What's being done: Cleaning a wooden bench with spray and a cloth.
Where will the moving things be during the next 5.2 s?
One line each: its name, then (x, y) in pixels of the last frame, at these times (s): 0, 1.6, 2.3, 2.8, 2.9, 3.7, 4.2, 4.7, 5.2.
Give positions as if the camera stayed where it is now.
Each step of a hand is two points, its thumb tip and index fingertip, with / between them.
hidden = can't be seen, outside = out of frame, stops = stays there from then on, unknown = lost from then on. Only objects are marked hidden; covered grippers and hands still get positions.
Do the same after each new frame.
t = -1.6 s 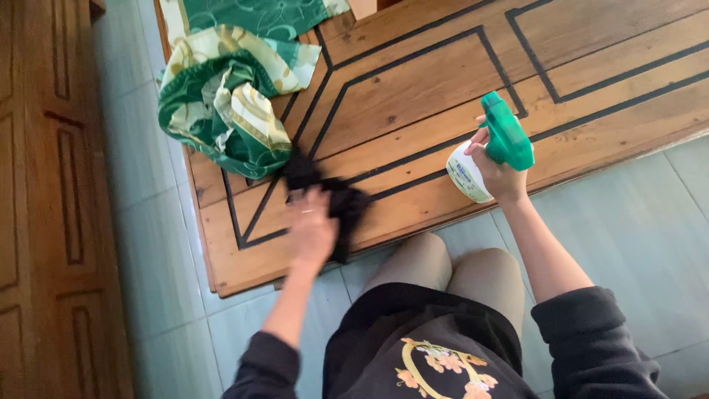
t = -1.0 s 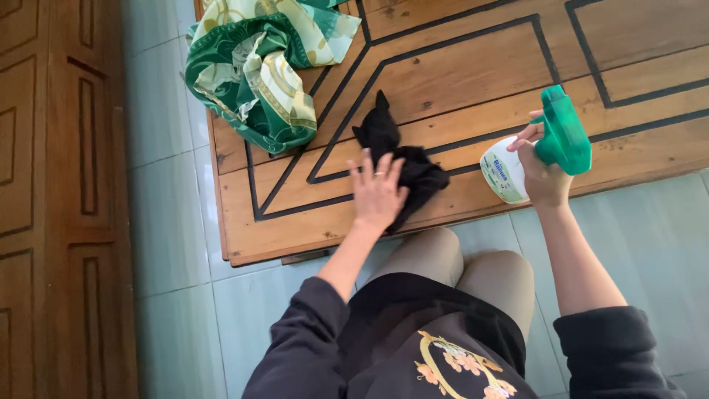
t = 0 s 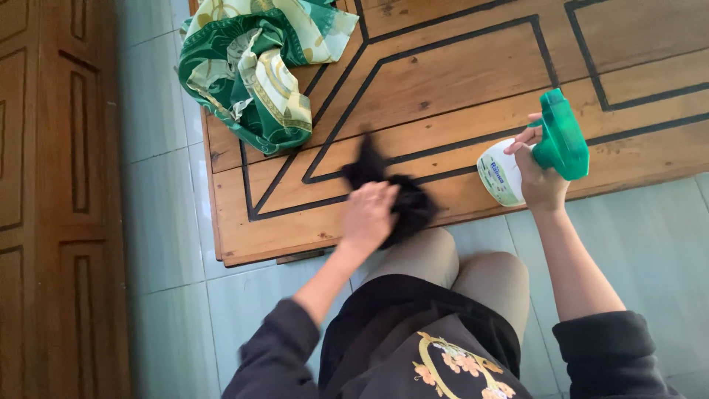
black cleaning cloth: (393, 194) (253, 218) (238, 228) (254, 215) (260, 216) (263, 218) (271, 185) (259, 223) (356, 166)
white spray bottle with green trigger head: (530, 155) (460, 149) (314, 198) (309, 187) (321, 184) (313, 187) (321, 182) (366, 186) (496, 189)
left hand: (394, 215)/(393, 187) (266, 224)/(249, 211) (238, 242)/(219, 237) (285, 227)/(267, 213) (296, 230)/(275, 214) (294, 215)/(271, 207) (307, 193)/(288, 172) (295, 224)/(267, 208) (392, 172)/(376, 144)
right hand: (516, 144)/(531, 117) (472, 137)/(459, 128) (295, 220)/(281, 201) (297, 187)/(285, 169) (309, 188)/(301, 163) (297, 193)/(288, 165) (304, 186)/(300, 160) (353, 189)/(347, 158) (481, 177)/(494, 154)

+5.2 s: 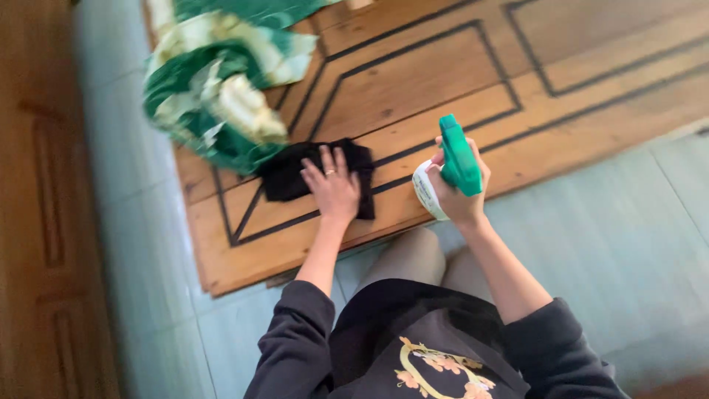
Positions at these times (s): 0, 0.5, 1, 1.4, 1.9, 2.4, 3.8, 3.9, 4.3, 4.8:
black cleaning cloth: (319, 172) (414, 147) (451, 128) (497, 116) (505, 51) (523, 85) (543, 115) (551, 115) (575, 67) (565, 55)
white spray bottle with green trigger head: (448, 173) (574, 162) (607, 162) (635, 98) (643, 88) (640, 82) (663, 93) (672, 90) outside outside
left hand: (356, 173)/(336, 147) (449, 167)/(450, 137) (470, 160)/(479, 127) (525, 135)/(514, 98) (534, 43)/(518, 8) (555, 92)/(543, 56) (566, 131)/(577, 97) (575, 126)/(586, 91) (602, 62)/(601, 27) (577, 85)/(561, 49)
right hand: (432, 164)/(440, 140) (559, 149)/(583, 106) (592, 149)/(595, 127) (627, 88)/(668, 46) (632, 74)/(660, 53) (627, 68)/(656, 47) (658, 76)/(673, 65) (665, 72)/(679, 64) outside outside

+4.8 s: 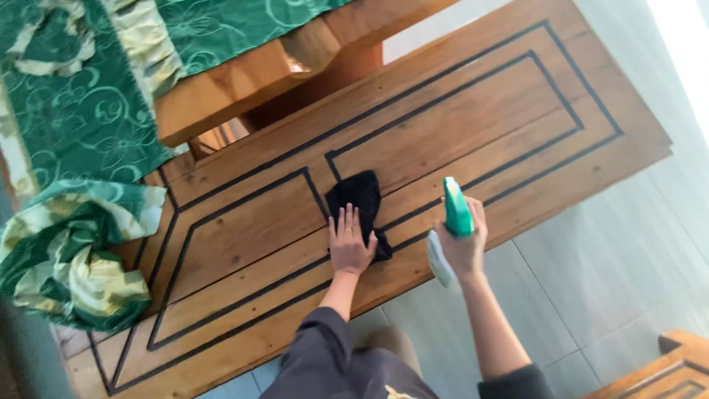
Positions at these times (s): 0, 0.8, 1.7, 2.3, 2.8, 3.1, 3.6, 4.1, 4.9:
black cleaning cloth: (358, 211) (364, 206) (354, 199) (381, 161) (416, 183) (366, 140) (376, 156) (407, 172) (376, 229)
white spray bottle with green trigger head: (450, 231) (457, 213) (450, 186) (459, 193) (462, 197) (459, 191) (451, 190) (455, 190) (445, 223)
left hand: (371, 232)/(353, 207) (381, 229)/(362, 202) (378, 206)/(361, 180) (403, 160)/(387, 134) (423, 185)/(429, 162) (376, 139)/(359, 119) (375, 150)/(363, 125) (425, 184)/(413, 145) (370, 241)/(372, 209)
right hand: (438, 222)/(446, 200) (448, 204)/(455, 185) (442, 176)/(456, 159) (449, 182)/(462, 172) (452, 185)/(470, 175) (450, 178)/(469, 169) (444, 178)/(462, 164) (447, 177)/(459, 168) (438, 210)/(458, 194)

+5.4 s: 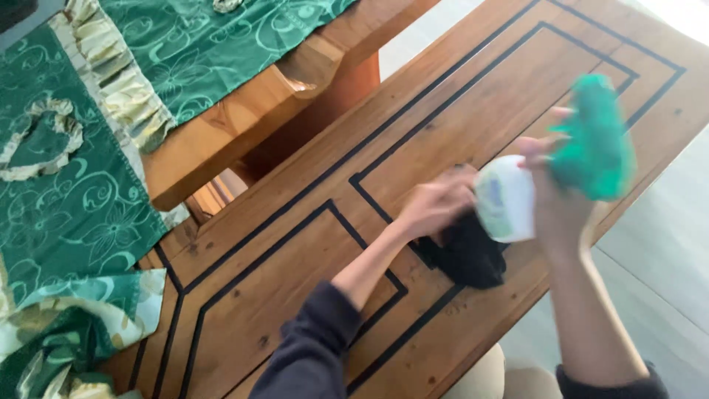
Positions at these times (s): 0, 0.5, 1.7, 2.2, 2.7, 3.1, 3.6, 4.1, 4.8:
black cleaning cloth: (465, 242) (496, 213) (475, 186) (498, 168) (533, 157) (419, 138) (410, 129) (359, 108) (458, 179)
white spray bottle with green trigger head: (548, 172) (422, 127) (360, 154) (362, 158) (346, 148) (321, 137) (326, 131) (325, 129) (327, 136)
left hand: (465, 208)/(471, 186) (428, 185)/(394, 138) (401, 148)/(313, 115) (400, 144)/(335, 118) (388, 131)/(318, 111) (360, 120)/(281, 114) (362, 118)/(285, 111) (363, 116)/(288, 110) (361, 119)/(283, 114)
right hand: (525, 147)/(550, 126) (422, 188)/(466, 127) (445, 198)/(461, 169) (477, 179)/(486, 149) (519, 148)/(543, 139) (416, 150)/(407, 131) (408, 143)/(401, 125) (369, 133)/(363, 114) (480, 189)/(464, 166)

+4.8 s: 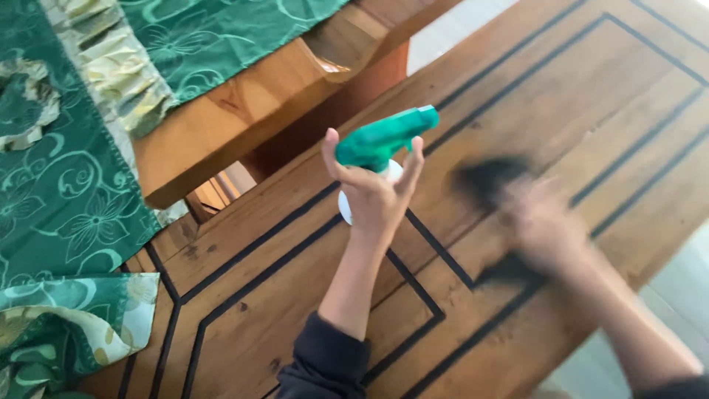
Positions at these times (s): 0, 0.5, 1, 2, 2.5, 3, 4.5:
black cleaning cloth: (504, 211) (565, 252) (625, 218) (534, 281) (484, 258) (477, 256) (596, 218)
white spray bottle with green trigger head: (377, 163) (434, 200) (442, 204) (428, 185) (420, 185) (416, 180) (431, 188)
left hand: (418, 143)/(328, 133) (475, 186)/(452, 140) (485, 195)/(484, 149) (465, 174)/(380, 136) (460, 169)/(373, 134) (457, 167)/(368, 131) (459, 174)/(383, 146)
right hand: (522, 221)/(505, 193) (558, 263)/(560, 243) (620, 205)/(626, 191) (509, 286)/(528, 268) (483, 278)/(475, 268) (453, 283)/(447, 256) (576, 204)/(590, 193)

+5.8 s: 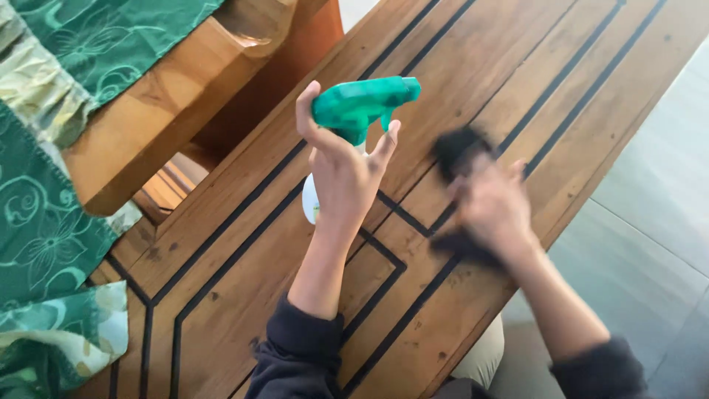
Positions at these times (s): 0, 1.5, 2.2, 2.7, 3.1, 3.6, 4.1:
black cleaning cloth: (471, 191) (463, 85) (489, 70) (441, 50) (409, 152) (465, 208) (413, 275)
white spray bottle with green trigger head: (349, 144) (282, 152) (227, 166) (233, 166) (236, 163) (215, 264) (177, 313)
left hand: (395, 124)/(313, 92) (323, 127)/(254, 82) (266, 130)/(178, 100) (271, 131)/(184, 103) (283, 133)/(199, 83) (261, 251)/(153, 235) (223, 286)/(78, 303)
right hand: (461, 192)/(459, 168) (444, 92)/(442, 93) (461, 68)/(455, 56) (423, 67)/(417, 55) (404, 175)/(391, 157) (441, 203)/(444, 178) (383, 312)/(365, 285)

